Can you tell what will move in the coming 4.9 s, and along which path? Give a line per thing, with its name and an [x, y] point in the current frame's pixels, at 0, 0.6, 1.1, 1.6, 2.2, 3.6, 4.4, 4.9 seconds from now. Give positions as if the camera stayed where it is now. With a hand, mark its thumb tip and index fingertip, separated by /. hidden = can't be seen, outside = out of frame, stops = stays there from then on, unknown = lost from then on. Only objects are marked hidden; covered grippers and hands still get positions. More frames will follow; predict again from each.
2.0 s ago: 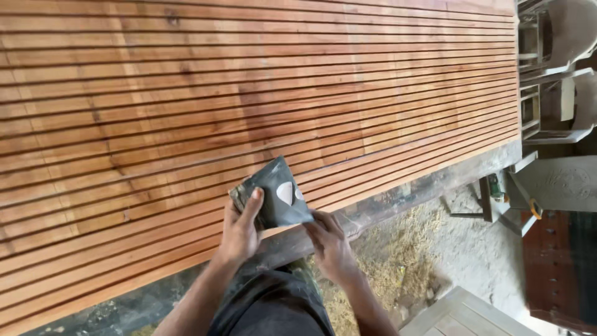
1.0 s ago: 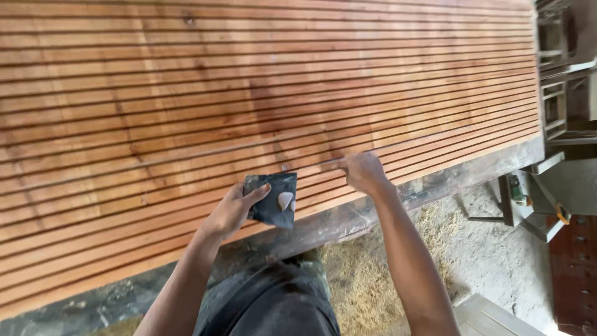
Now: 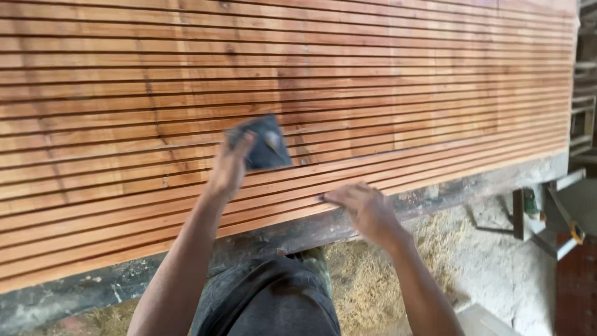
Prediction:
wide metal scraper with putty: [261, 144] [232, 142] [232, 144] [235, 145] [235, 142] [277, 169] [239, 140] [245, 143]
small dark metal scraper: [330, 200] [321, 175] [325, 178] [318, 171] [329, 168] [318, 188] [333, 185] [324, 183]
left hand: [254, 138]/[262, 140] [224, 139]/[228, 139] [225, 141]/[229, 138] [227, 143]/[231, 140] [228, 142]/[232, 142] [271, 159]/[274, 166] [235, 139]/[244, 132] [239, 141]/[242, 129]
right hand: [345, 202]/[323, 198] [332, 183]/[322, 169] [324, 188]/[318, 170] [333, 166]/[317, 167] [344, 175]/[329, 166] [325, 191]/[317, 180] [337, 198]/[326, 183] [333, 193]/[323, 177]

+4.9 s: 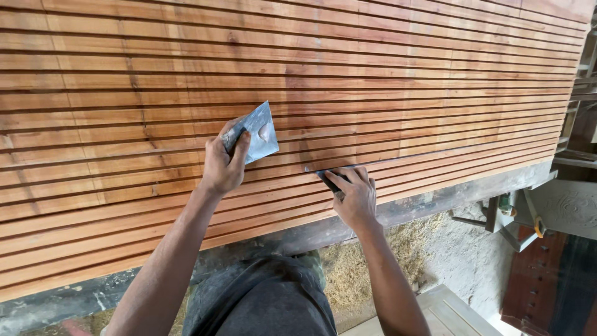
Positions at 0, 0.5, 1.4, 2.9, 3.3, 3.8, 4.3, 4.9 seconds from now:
small dark metal scraper: [328, 180] [342, 177] [327, 184] [327, 178] [322, 178] [331, 182] [318, 184] [308, 182]
left hand: [247, 132]/[250, 120] [248, 137]/[251, 124] [252, 135]/[253, 142] [245, 128]/[248, 122] stops
right hand: [337, 191]/[328, 174] [348, 179]/[336, 173] [335, 192]/[325, 178] [327, 194]/[320, 173] [337, 183]/[323, 176] [339, 188]/[329, 176] [328, 197]/[317, 182] [323, 189]/[308, 178]

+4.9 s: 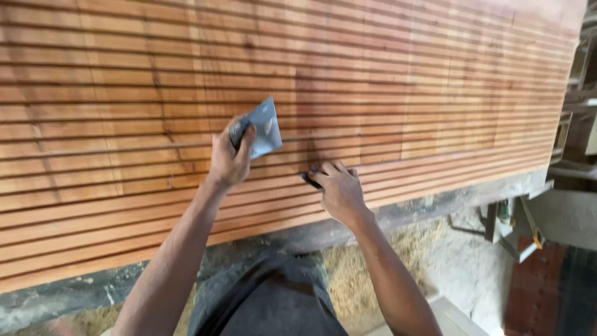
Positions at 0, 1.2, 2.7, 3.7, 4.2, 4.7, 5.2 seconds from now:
wide metal scraper with putty: [258, 130] [294, 166] [242, 112] [244, 123] [315, 170] [238, 145] [262, 168]
small dark metal scraper: [312, 179] [357, 179] [322, 170] [315, 173] [352, 188] [334, 166] [339, 176]
left hand: [254, 126]/[257, 117] [277, 158]/[286, 155] [233, 116]/[236, 106] [237, 121]/[240, 114] [303, 170]/[310, 179] [223, 141]/[234, 135] [255, 157]/[266, 159]
right hand: [326, 187]/[311, 175] [360, 193]/[360, 172] [330, 183]/[320, 165] [331, 179]/[317, 173] [351, 211]/[354, 188] [342, 176]/[333, 170] [335, 183]/[325, 165]

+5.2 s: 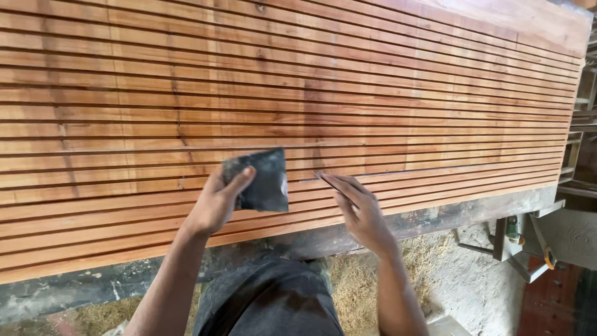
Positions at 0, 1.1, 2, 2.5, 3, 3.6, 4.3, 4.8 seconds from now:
wide metal scraper with putty: [258, 179] [229, 135] [231, 144] [254, 158] [225, 146] stops
small dark metal scraper: [334, 187] [309, 189] [339, 181] [321, 184] [312, 186] [307, 191] stops
left hand: [251, 168]/[262, 170] [222, 136]/[225, 125] [228, 147]/[236, 146] [234, 162]/[237, 157] [216, 149]/[216, 135] [221, 150]/[221, 136] stops
right hand: [330, 193]/[320, 176] [320, 205]/[308, 182] [344, 187]/[331, 174] [326, 191]/[311, 178] [326, 189]/[315, 183] [322, 188]/[312, 186] [318, 188]/[312, 188] [324, 195]/[314, 190]

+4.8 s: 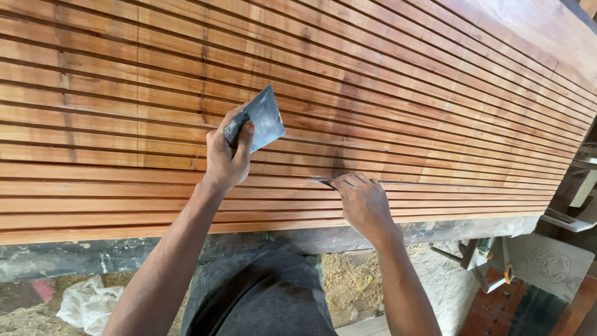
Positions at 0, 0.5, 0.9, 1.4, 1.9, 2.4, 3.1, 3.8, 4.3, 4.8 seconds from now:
wide metal scraper with putty: [258, 121] [258, 120] [259, 119] [248, 113] [349, 259] [261, 151] [279, 160] [281, 157] [271, 150] [253, 166]
small dark metal scraper: [326, 183] [321, 180] [320, 179] [365, 184] [389, 236] [353, 195] [334, 166] [361, 174] [375, 161] [326, 169]
left hand: [250, 123]/[254, 107] [252, 122]/[254, 105] [252, 121]/[255, 104] [241, 116]/[249, 113] [343, 241]/[343, 247] [252, 141]/[262, 134] [267, 148]/[275, 153] [268, 143]/[277, 144] [253, 145]/[260, 141] [241, 162]/[236, 148]
right hand: [344, 189]/[333, 181] [339, 185]/[327, 180] [339, 188]/[328, 176] [361, 196]/[359, 187] [399, 225]/[397, 215] [367, 197]/[363, 189] [350, 171]/[343, 165] [370, 183]/[374, 174] [380, 166]/[375, 161] [327, 173]/[318, 156]

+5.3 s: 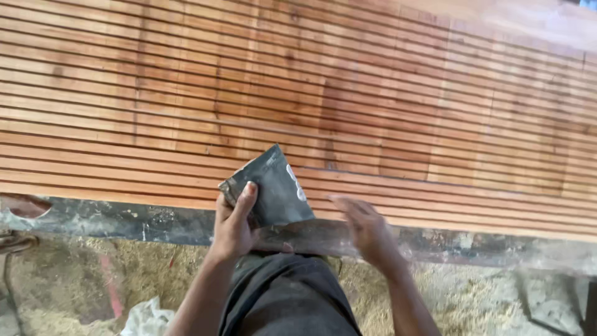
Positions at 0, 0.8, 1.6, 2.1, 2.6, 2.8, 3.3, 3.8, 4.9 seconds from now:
wide metal scraper with putty: [269, 189] [251, 186] [207, 135] [207, 135] [207, 132] [206, 132] [208, 133] [209, 133] [233, 176]
small dark metal scraper: [343, 207] [297, 175] [316, 178] [318, 181] [312, 174] [316, 176] [311, 175] [299, 181] [277, 192]
left hand: [251, 187]/[262, 182] [246, 176]/[248, 181] [197, 132]/[204, 128] [198, 132]/[206, 127] [197, 129]/[204, 127] [197, 130]/[204, 127] [198, 130]/[206, 125] [201, 130]/[208, 127] [220, 170]/[230, 164]
right hand: [353, 213]/[341, 201] [297, 201]/[284, 180] [329, 185]/[317, 172] [328, 192]/[318, 177] [324, 183]/[313, 173] [327, 172]/[317, 171] [327, 183]/[311, 171] [307, 188]/[301, 178] [276, 196]/[268, 177]

